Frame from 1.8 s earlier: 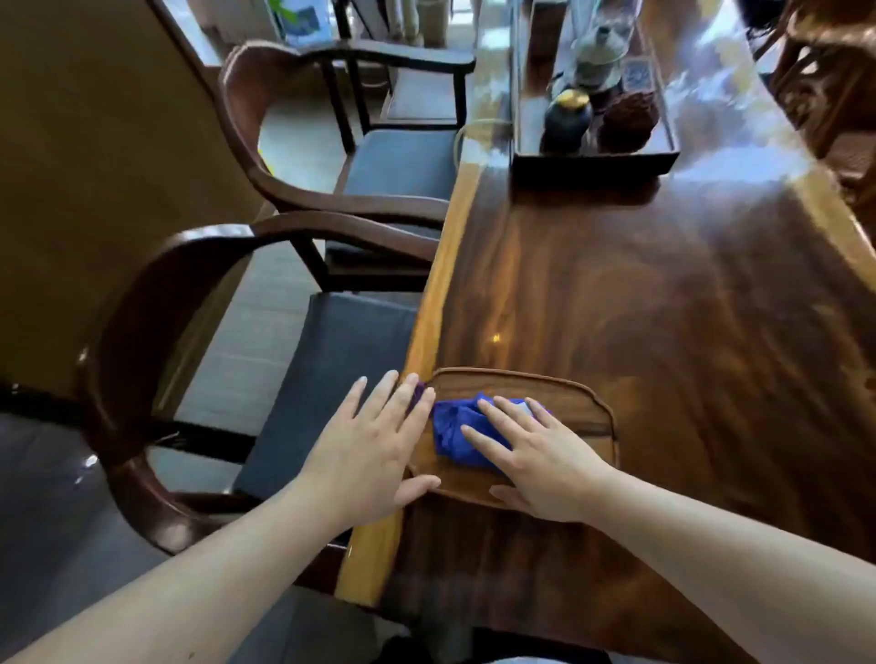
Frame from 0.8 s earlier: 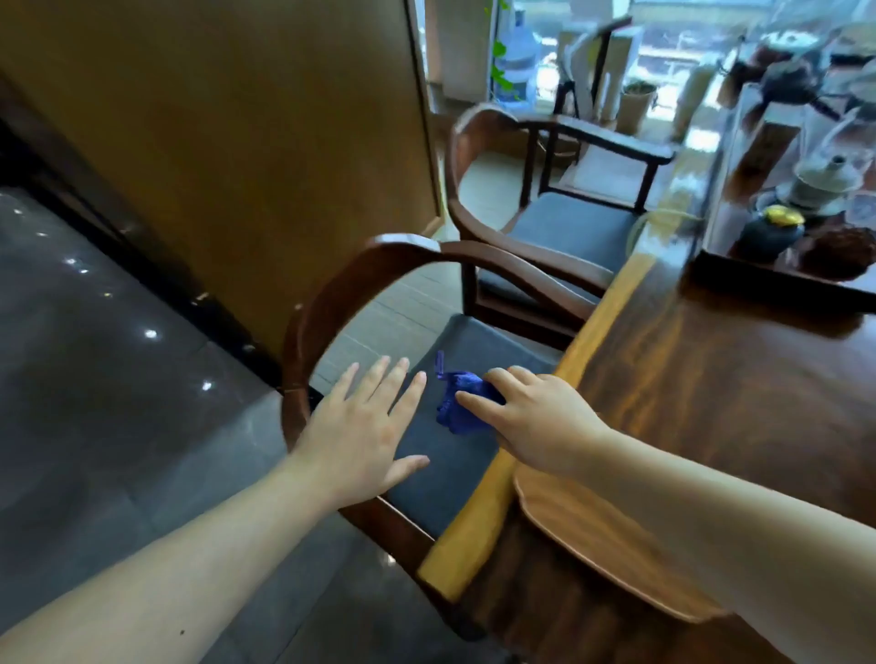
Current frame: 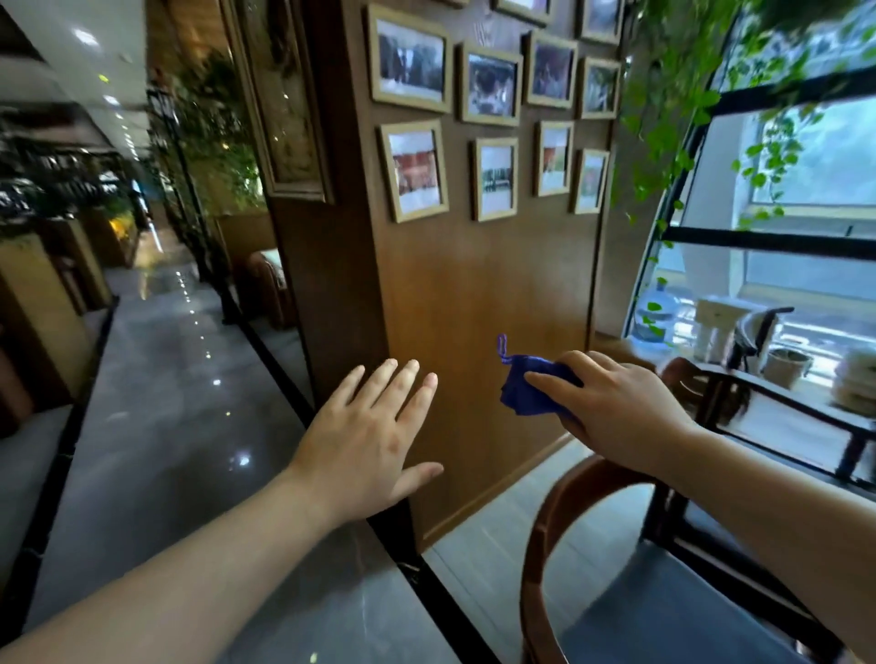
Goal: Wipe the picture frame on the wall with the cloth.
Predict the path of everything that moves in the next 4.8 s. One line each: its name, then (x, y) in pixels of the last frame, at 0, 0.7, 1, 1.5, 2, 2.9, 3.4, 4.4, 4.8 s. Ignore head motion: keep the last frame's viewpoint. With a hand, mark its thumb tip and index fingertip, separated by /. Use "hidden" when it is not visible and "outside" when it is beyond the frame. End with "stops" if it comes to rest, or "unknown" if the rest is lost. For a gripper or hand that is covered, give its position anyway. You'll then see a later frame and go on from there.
blue cloth: (537, 385) (464, 217) (446, 198) (425, 163) (409, 143) (421, 164) (413, 193) (442, 169) (431, 77)
left hand: (443, 460)/(420, 381) (412, 235)/(399, 185) (397, 205)/(385, 161) (389, 177)/(376, 138) (401, 180)/(384, 139) (402, 185)/(383, 139) (400, 185)/(384, 139) (402, 181)/(382, 138) (397, 118)/(377, 75)
right hand: (563, 413)/(539, 373) (477, 233)/(464, 206) (454, 212)/(445, 185) (430, 176)/(426, 154) (411, 158)/(410, 134) (427, 181)/(422, 162) (422, 209)/(413, 191) (456, 179)/(443, 166) (436, 97)/(433, 71)

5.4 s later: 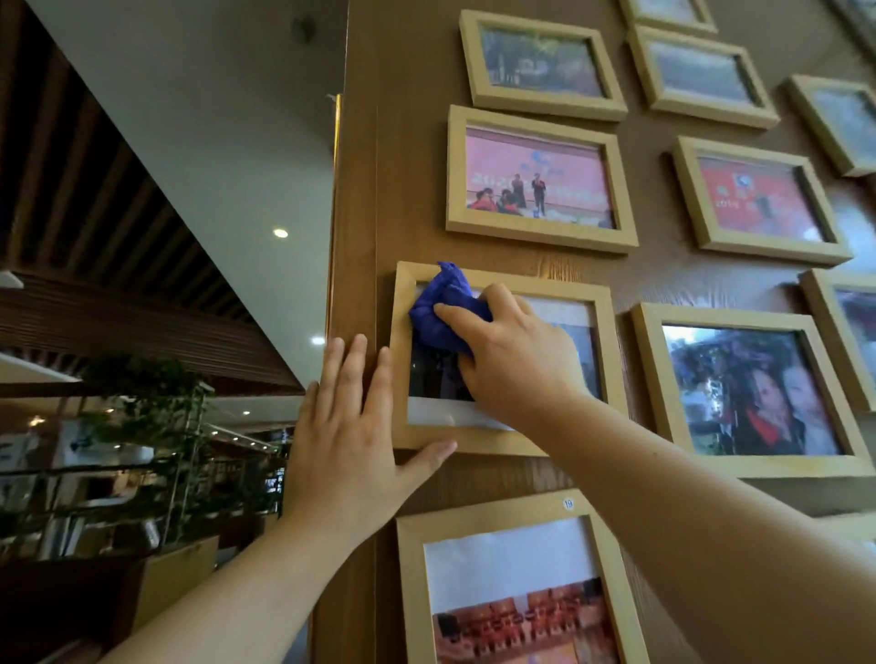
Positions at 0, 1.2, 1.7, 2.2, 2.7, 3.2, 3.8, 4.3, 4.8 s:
blue cloth: (449, 311) (510, 380) (565, 402) (625, 383) (750, 378) (694, 338) (789, 346) (770, 388) (718, 411)
left hand: (455, 434)/(384, 350) (460, 442)/(393, 348) (461, 444)/(394, 351) (574, 483)/(523, 372) (679, 484)/(632, 372) (749, 468)/(652, 361) (731, 474)/(639, 378) (724, 473)/(637, 377) (721, 473)/(639, 375)
right hand: (459, 357)/(450, 304) (524, 418)/(503, 383) (585, 441)/(556, 406) (648, 430)/(621, 375) (763, 421)/(742, 369) (706, 375)/(689, 329) (802, 378)/(786, 338) (793, 424)/(771, 380) (739, 452)/(712, 414)

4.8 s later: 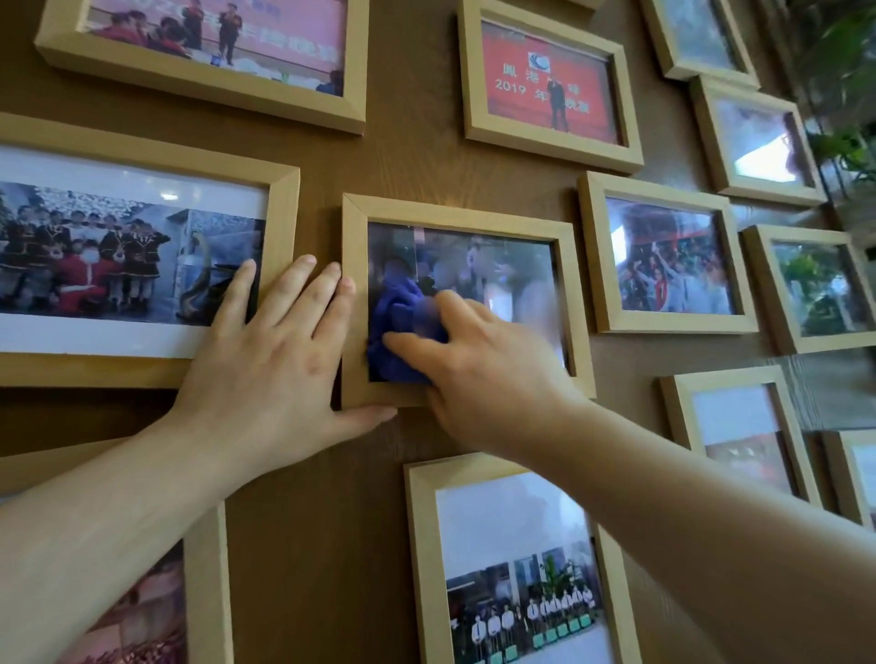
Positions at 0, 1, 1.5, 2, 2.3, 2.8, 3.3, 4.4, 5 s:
blue cloth: (407, 329) (482, 524) (579, 492) (533, 564) (558, 596) (603, 649) outside (800, 437) (723, 412)
left hand: (395, 402)/(335, 286) (455, 615)/(418, 462) (456, 634)/(420, 464) (454, 632)/(439, 473) (459, 635)/(437, 473) (457, 638)/(439, 471) (455, 647)/(439, 473) (765, 518)/(714, 409) (731, 486)/(681, 375)
right hand: (424, 376)/(400, 332) (507, 577)/(479, 515) (596, 542)/(574, 483) (557, 622)/(534, 552) (573, 659)/(552, 585) outside/(597, 647) outside (826, 487)/(796, 430) (743, 444)/(720, 406)

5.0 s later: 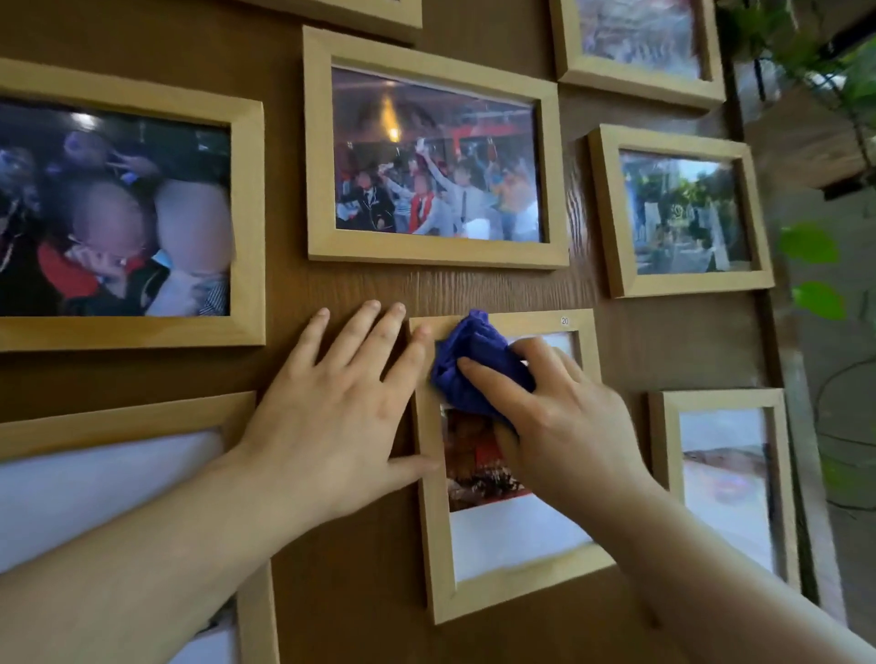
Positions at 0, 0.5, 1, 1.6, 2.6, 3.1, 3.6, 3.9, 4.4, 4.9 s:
blue cloth: (479, 367) (501, 386) (565, 410) (558, 487) (530, 289) (353, 77) (487, 112) (400, 123) (518, 165) (379, 176)
left hand: (444, 461)/(420, 319) (437, 466)/(416, 327) (437, 461)/(414, 324) (436, 460)/(416, 324) (409, 364)/(383, 256) (349, 272)/(297, 195) (344, 254)/(302, 196) (349, 256)/(306, 187) (348, 265)/(313, 193) (349, 261)/(314, 191)
right hand: (494, 407)/(480, 359) (512, 427)/(498, 373) (581, 463)/(560, 405) (576, 543)/(552, 480) (549, 327)/(526, 272) (383, 132)/(352, 56) (507, 151)/(492, 84) (418, 188)/(398, 108) (536, 225)/(525, 161) (404, 229)/(385, 177)

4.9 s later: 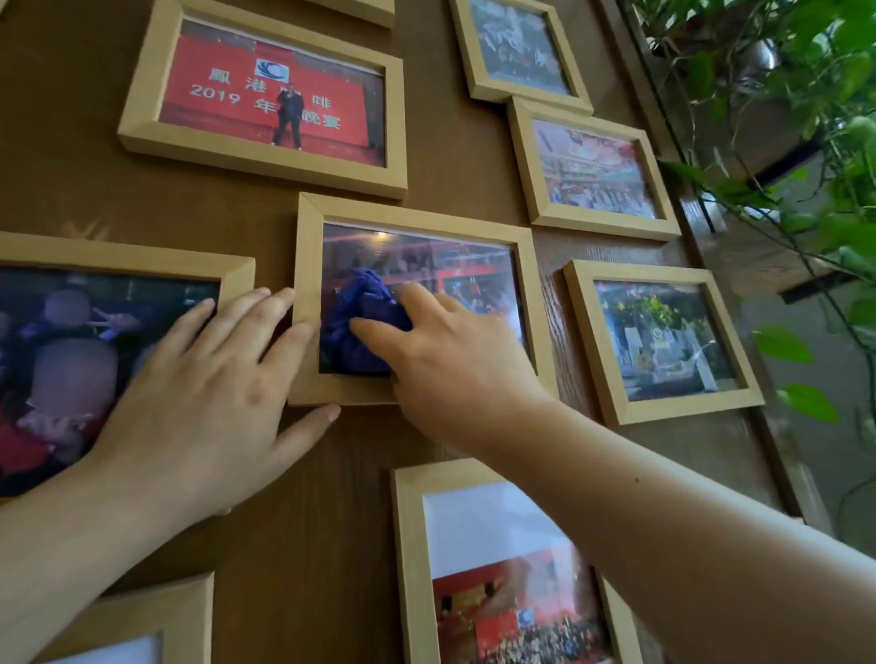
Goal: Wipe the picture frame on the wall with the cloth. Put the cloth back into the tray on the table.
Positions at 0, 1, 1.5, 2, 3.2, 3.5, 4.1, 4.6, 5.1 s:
blue cloth: (365, 322) (487, 456) hidden hidden hidden hidden hidden hidden hidden
left hand: (332, 409)/(299, 334) (356, 541)/(346, 407) unknown
right hand: (389, 371)/(371, 322) (534, 501)/(480, 442) unknown

